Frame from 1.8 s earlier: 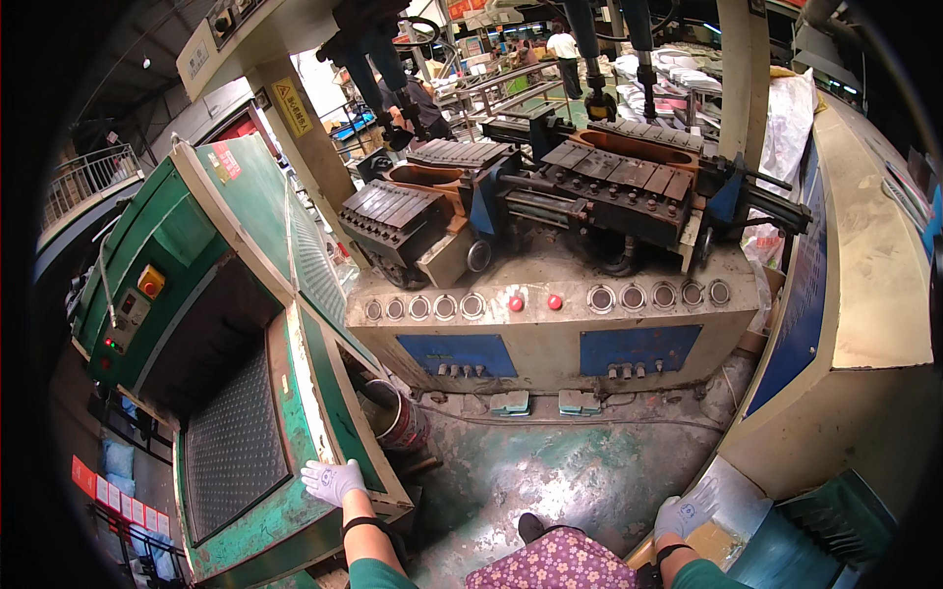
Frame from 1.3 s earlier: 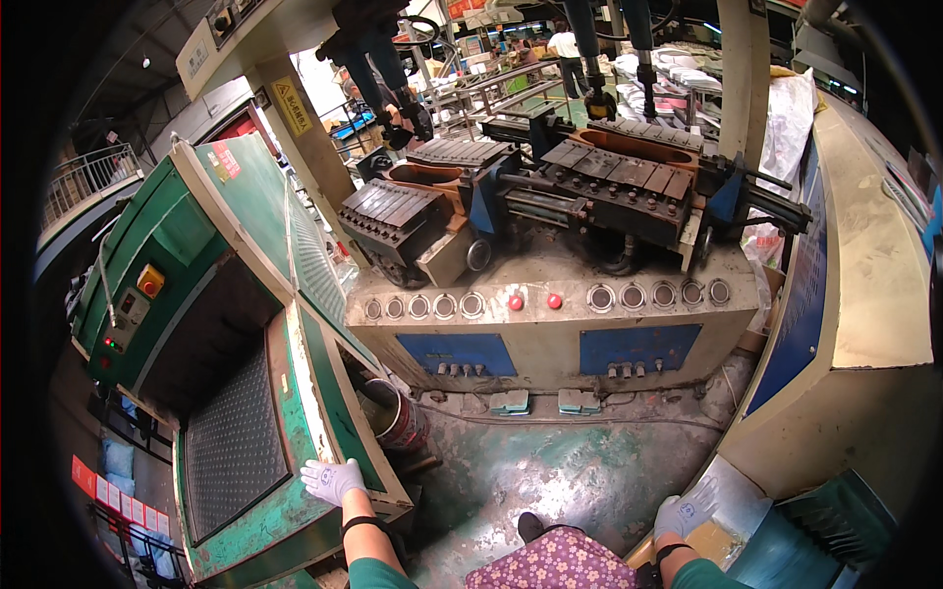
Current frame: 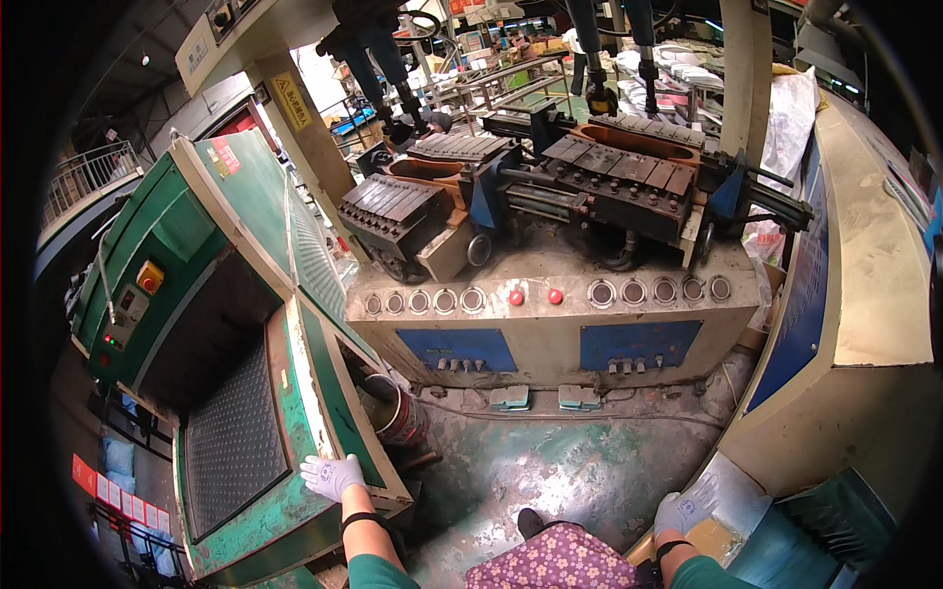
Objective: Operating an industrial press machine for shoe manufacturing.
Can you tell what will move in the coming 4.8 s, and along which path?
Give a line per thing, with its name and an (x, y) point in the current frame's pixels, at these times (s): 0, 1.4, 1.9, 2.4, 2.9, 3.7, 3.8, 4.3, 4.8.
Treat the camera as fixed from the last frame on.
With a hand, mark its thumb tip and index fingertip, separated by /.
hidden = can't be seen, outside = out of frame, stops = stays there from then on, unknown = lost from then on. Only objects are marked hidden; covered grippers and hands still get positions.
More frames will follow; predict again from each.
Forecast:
left hand: (350, 460)/(305, 458) (352, 460)/(306, 458) (344, 458)/(318, 464) (343, 447)/(319, 430) (344, 448)/(314, 425) (342, 454)/(314, 447) (340, 452)/(313, 444) (344, 449)/(316, 454) (348, 449)/(318, 455)

